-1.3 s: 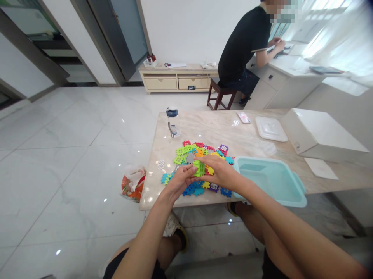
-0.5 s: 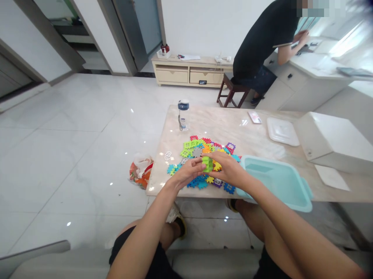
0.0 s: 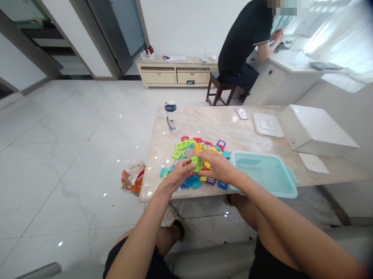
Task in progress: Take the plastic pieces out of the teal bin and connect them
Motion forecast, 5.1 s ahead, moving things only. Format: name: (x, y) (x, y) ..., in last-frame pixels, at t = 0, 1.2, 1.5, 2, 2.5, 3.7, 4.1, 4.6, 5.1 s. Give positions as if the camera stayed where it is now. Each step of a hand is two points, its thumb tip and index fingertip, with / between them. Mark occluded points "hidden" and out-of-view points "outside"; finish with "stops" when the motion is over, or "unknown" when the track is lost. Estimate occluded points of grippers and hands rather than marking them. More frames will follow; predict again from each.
left hand: (198, 165)/(201, 162) (196, 161)/(192, 162) (197, 159)/(192, 162) (199, 160)/(195, 161) (199, 161)/(195, 163) (197, 159)/(192, 162) (197, 159)/(193, 163) stops
right hand: (197, 172)/(190, 157) (195, 166)/(188, 153) (197, 164)/(189, 153) (197, 166)/(196, 159) (199, 166)/(198, 158) (198, 164)/(194, 153) stops

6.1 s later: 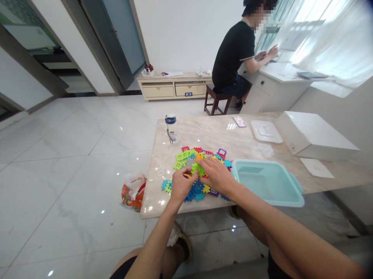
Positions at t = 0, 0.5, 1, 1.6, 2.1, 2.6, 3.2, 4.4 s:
lime green gear-piece assembly: (197, 169) (197, 169) (197, 168) (198, 169) (198, 170) (196, 169) (142, 160) (173, 157)
left hand: (198, 172)/(196, 175) (198, 172)/(196, 174) (198, 171)/(196, 175) (199, 171)/(196, 175) (199, 171)/(195, 176) (196, 170)/(192, 173) (141, 157)/(146, 162) (174, 159)/(173, 164)
right hand: (201, 175)/(196, 165) (201, 175)/(196, 165) (200, 176)/(196, 164) (200, 176)/(196, 164) (200, 176)/(195, 166) (197, 176)/(195, 163) (191, 157)/(188, 155) (196, 153)/(200, 155)

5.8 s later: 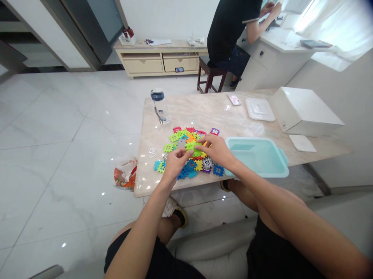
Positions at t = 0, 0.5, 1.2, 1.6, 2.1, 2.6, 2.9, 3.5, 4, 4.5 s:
lime green plastic gear piece: (198, 147) (196, 150) (196, 148) (194, 151) (192, 153) (193, 154) (193, 153) hidden hidden hidden
left hand: (195, 151)/(190, 154) (194, 149)/(189, 156) (189, 148)/(191, 152) (188, 153)/(191, 154) (188, 150)/(192, 154) (190, 152)/(194, 156) (189, 150)/(196, 156) (195, 152)/(189, 160) stops
right hand: (195, 146)/(196, 144) (192, 159)/(188, 143) (194, 157)/(188, 141) (192, 159)/(183, 142) (190, 161)/(182, 145) (189, 163)/(183, 146) (189, 163)/(185, 147) (196, 154)/(188, 146) (196, 154)/(184, 143) (195, 154)/(180, 141)

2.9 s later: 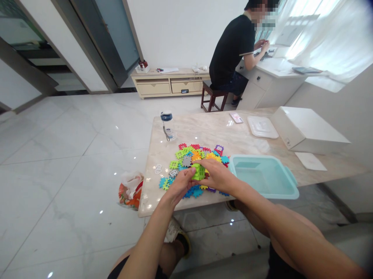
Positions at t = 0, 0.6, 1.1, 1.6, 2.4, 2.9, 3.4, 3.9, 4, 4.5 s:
left hand: (196, 169)/(203, 174) (202, 170)/(196, 178) (202, 170)/(198, 175) (201, 172)/(197, 178) (201, 171)/(194, 179) (200, 170)/(192, 179) (199, 170)/(191, 180) (203, 170)/(194, 177) (203, 170)/(196, 177) (206, 171)/(199, 171)
right hand: (196, 181)/(192, 164) (203, 172)/(194, 163) (202, 172)/(191, 161) (201, 172)/(188, 159) (200, 173)/(189, 162) (201, 173)/(192, 164) (200, 173)/(196, 167) (201, 173)/(199, 166) stops

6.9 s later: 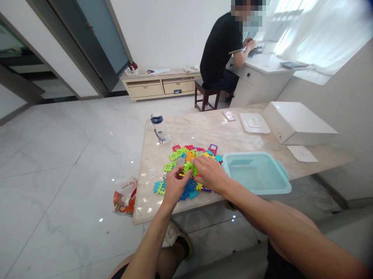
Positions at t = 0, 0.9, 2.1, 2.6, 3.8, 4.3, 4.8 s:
lime green gear-piece assembly: (190, 168) (188, 167) (157, 161) (146, 161) (150, 163) (183, 165) (187, 168)
lime green plastic gear piece: hidden hidden hidden hidden (173, 143) (195, 171) (200, 168)
left hand: (194, 172)/(190, 170) (193, 172)/(189, 167) (159, 162)/(157, 165) (146, 163)/(146, 166) (150, 165)/(151, 166) (184, 165)/(181, 166) (188, 169)/(187, 170)
right hand: (196, 174)/(192, 167) (195, 172)/(187, 161) (215, 152)/(213, 149) (199, 158)/(196, 154) (169, 148)/(174, 141) (193, 178)/(193, 167) (202, 174)/(199, 164)

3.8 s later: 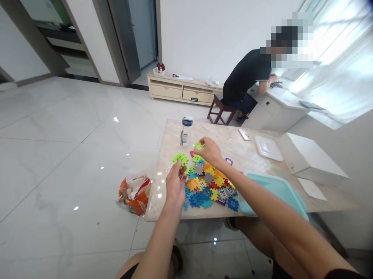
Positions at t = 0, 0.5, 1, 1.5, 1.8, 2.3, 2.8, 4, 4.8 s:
lime green gear-piece assembly: (181, 160) (210, 170) (210, 173) (213, 174) stops
lime green plastic gear piece: (199, 146) (225, 178) (228, 177) (229, 181) (227, 181) (228, 177) (227, 178) stops
left hand: (181, 161)/(179, 163) (213, 170)/(206, 170) (213, 175)/(209, 176) stops
right hand: (195, 150)/(199, 145) (223, 185)/(223, 174) (228, 183)/(228, 172) (228, 185)/(225, 175) (228, 186)/(223, 177) (227, 183)/(226, 173) (227, 185)/(225, 175) stops

